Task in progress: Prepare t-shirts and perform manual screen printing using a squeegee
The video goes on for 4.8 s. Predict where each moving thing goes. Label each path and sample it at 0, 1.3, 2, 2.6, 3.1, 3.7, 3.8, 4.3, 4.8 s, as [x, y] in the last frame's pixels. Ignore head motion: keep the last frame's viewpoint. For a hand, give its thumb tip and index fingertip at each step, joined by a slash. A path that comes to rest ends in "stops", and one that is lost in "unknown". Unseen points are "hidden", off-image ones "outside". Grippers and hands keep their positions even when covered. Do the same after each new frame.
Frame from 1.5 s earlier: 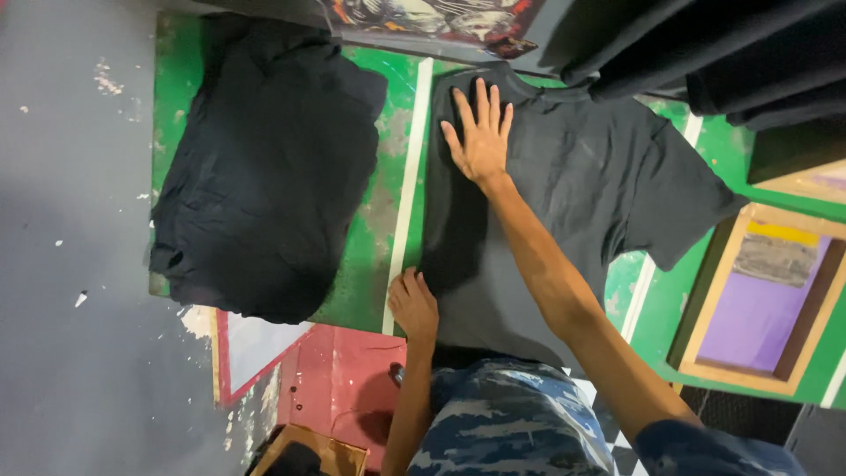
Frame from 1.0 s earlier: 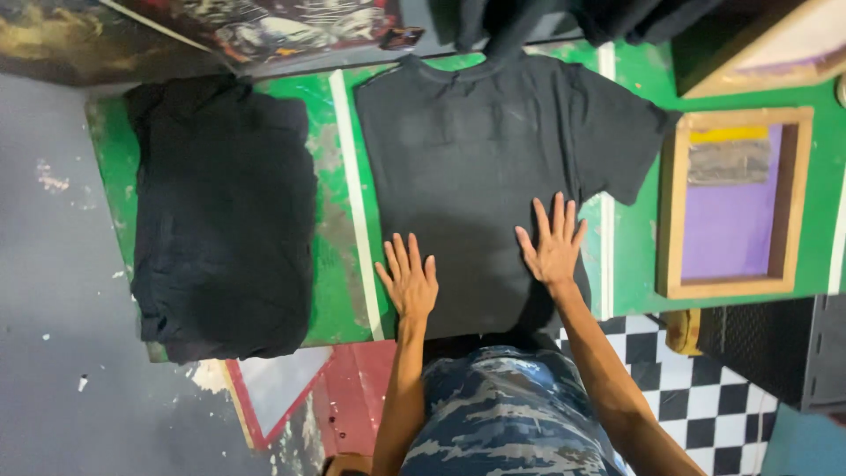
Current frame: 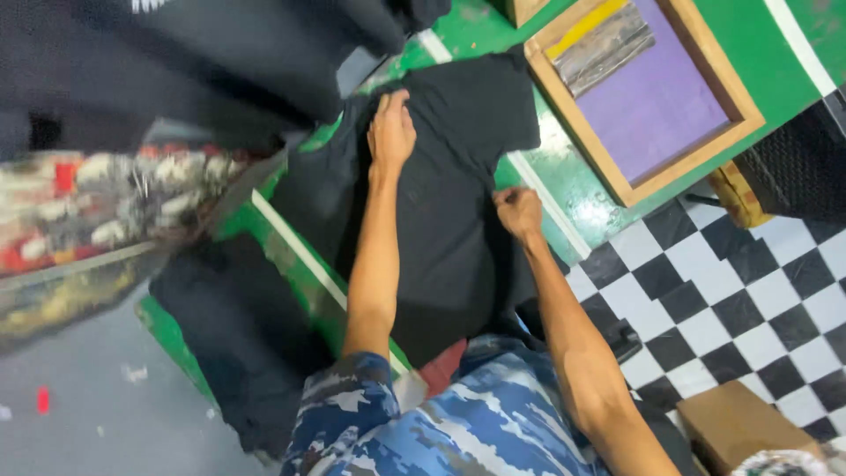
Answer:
black t-shirt: [410, 212] [430, 241] [474, 221] [471, 183] stops
wooden screen frame with purple mesh: [644, 82] [644, 82] [644, 82] [644, 82] [644, 82] [644, 82] [644, 82] [644, 82] [596, 125]
left hand: [406, 112]/[409, 101] [413, 95]/[406, 97] [459, 122]/[451, 94] [418, 154]/[398, 132] [437, 182]/[414, 161] [436, 180]/[414, 158] [443, 180]/[426, 161] [591, 147]/[580, 134] [555, 164]/[538, 164]
right hand: [493, 195]/[498, 197] [496, 255]/[511, 244] [583, 296]/[586, 305] [515, 258]/[530, 215] [503, 273]/[509, 222] [500, 275]/[507, 226] [504, 265]/[514, 222] [632, 118]/[648, 87] [649, 115]/[655, 81]

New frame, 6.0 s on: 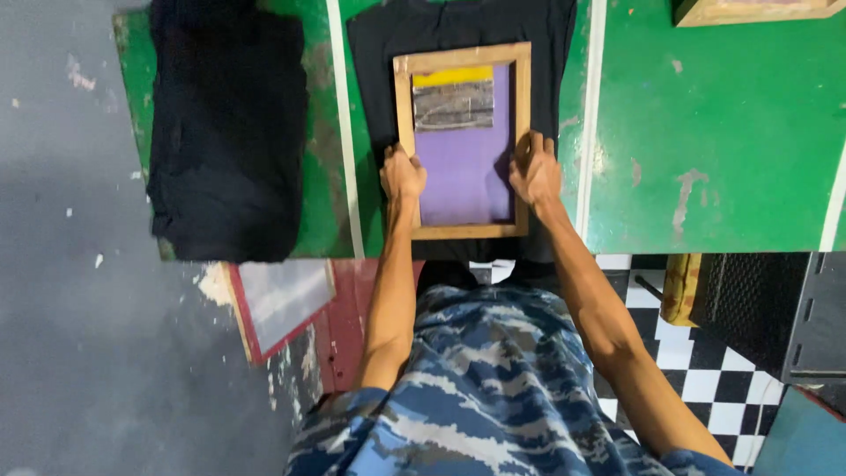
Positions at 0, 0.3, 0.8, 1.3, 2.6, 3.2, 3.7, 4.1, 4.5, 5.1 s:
wooden screen frame with purple mesh: [464, 141] [456, 129] [441, 127] [432, 126] [436, 116] [436, 119] [433, 111] [432, 114] [435, 119] [431, 129]
squeegee with yellow blade: [453, 98] [443, 82] [431, 77] [435, 133] [443, 79] [440, 153] [438, 146] [437, 95] [438, 181] [434, 113]
left hand: [412, 157]/[401, 145] [416, 150]/[396, 111] [434, 125]/[437, 82] [434, 159]/[440, 130] [429, 97]/[436, 71] [434, 175]/[438, 146] [433, 158]/[436, 129] [426, 113]/[430, 88] [436, 190]/[440, 170] [425, 117]/[430, 104]
right hand: [513, 163]/[527, 136] [504, 151]/[525, 121] [450, 127]/[449, 83] [494, 111]/[499, 88] [496, 103]/[502, 81] [494, 107]/[501, 84] [493, 100]/[499, 78] [492, 104]/[499, 82] [494, 108]/[501, 83] [452, 136]/[446, 106]

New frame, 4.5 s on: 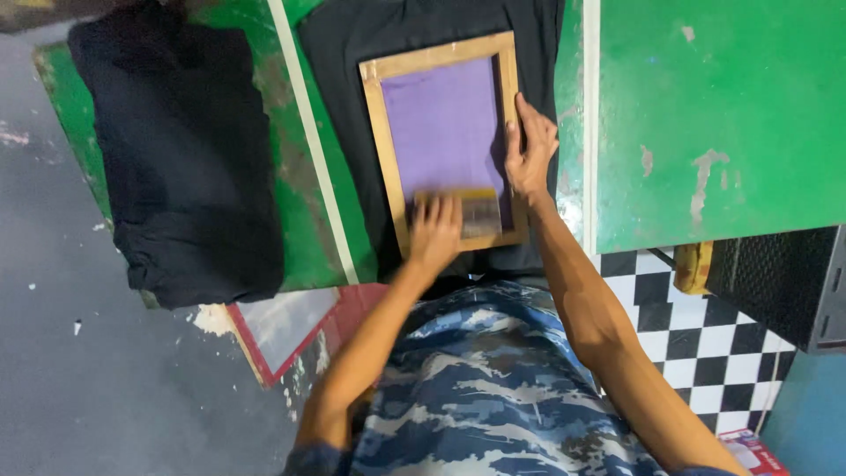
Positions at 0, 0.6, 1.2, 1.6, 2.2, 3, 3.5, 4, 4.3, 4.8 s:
wooden screen frame with purple mesh: [446, 143] [442, 159] [442, 159] [441, 149] [443, 119] [447, 127] stops
squeegee with yellow blade: [456, 214] [442, 121] [452, 218] [439, 84] [429, 63] [434, 91] [443, 91] [446, 101] stops
left hand: [453, 220]/[456, 199] [432, 136]/[436, 123] [451, 225]/[448, 202] [438, 117]/[436, 82] [434, 233]/[420, 203] [440, 246]/[435, 229] [432, 147]/[439, 103] [446, 140]/[448, 91] [439, 108]/[440, 88] [440, 126]/[438, 105]
right hand: [512, 125]/[518, 96] [462, 149]/[454, 119] [460, 237]/[455, 204] [467, 251]/[457, 221] [469, 229]/[483, 208] [477, 244]/[477, 225] [461, 147]/[485, 73] [472, 139]/[459, 90] [459, 120]/[455, 97] [452, 121]/[453, 102]

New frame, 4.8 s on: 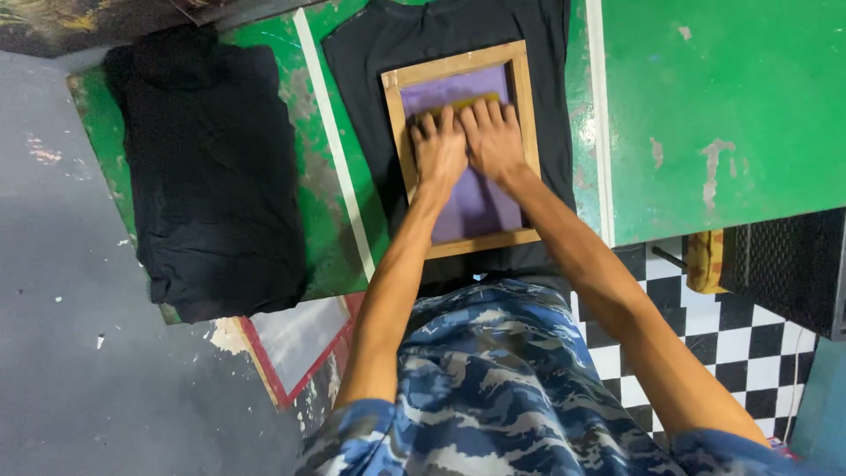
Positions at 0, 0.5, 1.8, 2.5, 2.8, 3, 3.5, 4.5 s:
wooden screen frame with purple mesh: [463, 149] [463, 149] [463, 149] [450, 135] [456, 142] [448, 142] [456, 148] [462, 140]
squeegee with yellow blade: [457, 122] [467, 192] [455, 163] [466, 205] [460, 92] [453, 108] [457, 123] [455, 113]
left hand: [454, 145]/[452, 124] [464, 189]/[463, 179] [454, 175]/[451, 157] [458, 222]/[462, 193] [438, 115]/[440, 84] [440, 136]/[442, 107] [444, 144]/[447, 111] [466, 250]/[455, 231]
right hand: [467, 139]/[468, 122] [475, 188]/[476, 174] [482, 198]/[478, 155] [518, 124]/[523, 96] [519, 121]/[525, 96] [516, 124]/[522, 98] [522, 129]/[527, 105] [519, 245]/[524, 224]

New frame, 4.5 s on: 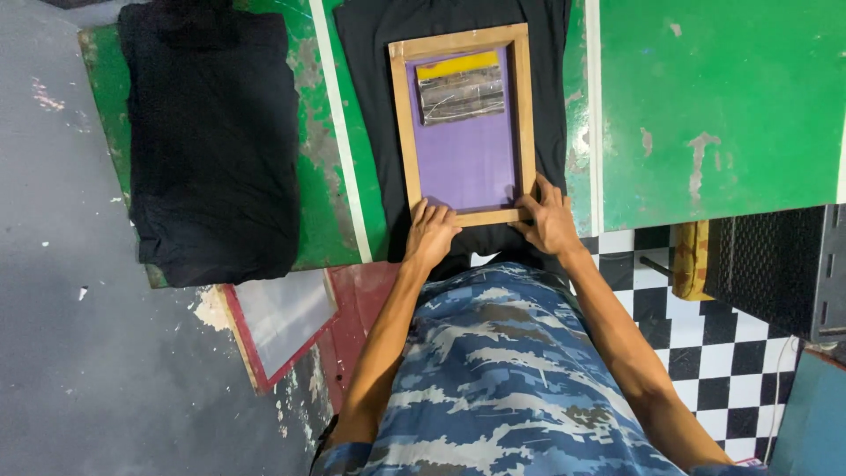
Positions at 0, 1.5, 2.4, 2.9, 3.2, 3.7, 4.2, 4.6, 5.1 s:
squeegee with yellow blade: [460, 87] [460, 87] [458, 90] [455, 83] [467, 184] [452, 88] [459, 175] [447, 95] [454, 107]
left hand: [463, 230]/[453, 211] [453, 227]/[448, 210] [458, 113]/[472, 81] [455, 102]/[468, 71] [476, 195]/[481, 175] [460, 105]/[466, 80] [469, 195]/[474, 164] [460, 115]/[461, 92] [461, 125]/[466, 102]
right hand: [515, 226]/[521, 205] [509, 221]/[514, 202] [517, 136]/[526, 117] stops

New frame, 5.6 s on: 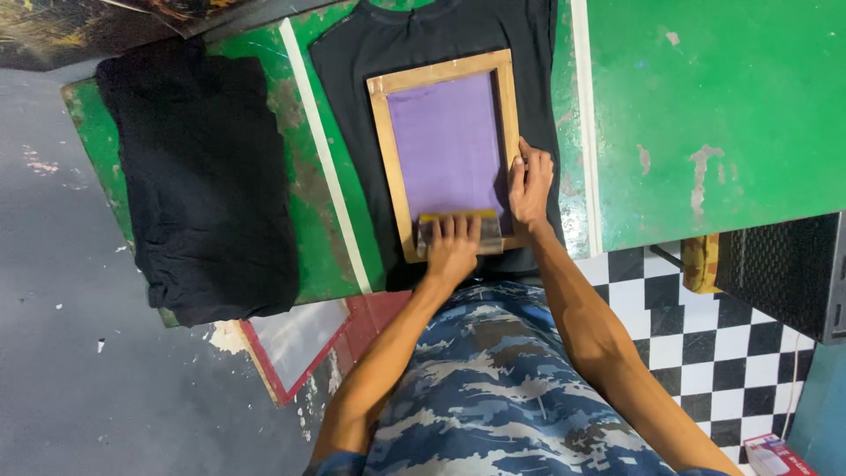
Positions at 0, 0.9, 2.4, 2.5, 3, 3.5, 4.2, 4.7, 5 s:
wooden screen frame with purple mesh: [448, 155] [448, 158] [453, 163] [453, 177] [454, 190] [449, 185] [452, 178] [465, 173] [470, 172]
squeegee with yellow blade: [459, 233] [456, 229] [446, 123] [445, 137] [442, 149] [438, 146] [441, 135] [459, 126] [461, 124]
left hand: [468, 229]/[470, 212] [465, 230]/[470, 206] [445, 262]/[443, 245] [445, 266]/[443, 249] [442, 276]/[441, 255] [438, 275]/[436, 252] [445, 269]/[441, 249] [439, 220]/[438, 207] [419, 189]/[401, 174]
right hand: [517, 157]/[516, 137] [516, 158]/[516, 140] [503, 259]/[511, 238] [504, 263]/[515, 241] [507, 274]/[516, 250] [508, 271]/[519, 248] [510, 267]/[515, 240] [521, 221]/[529, 190] [515, 188]/[533, 164]

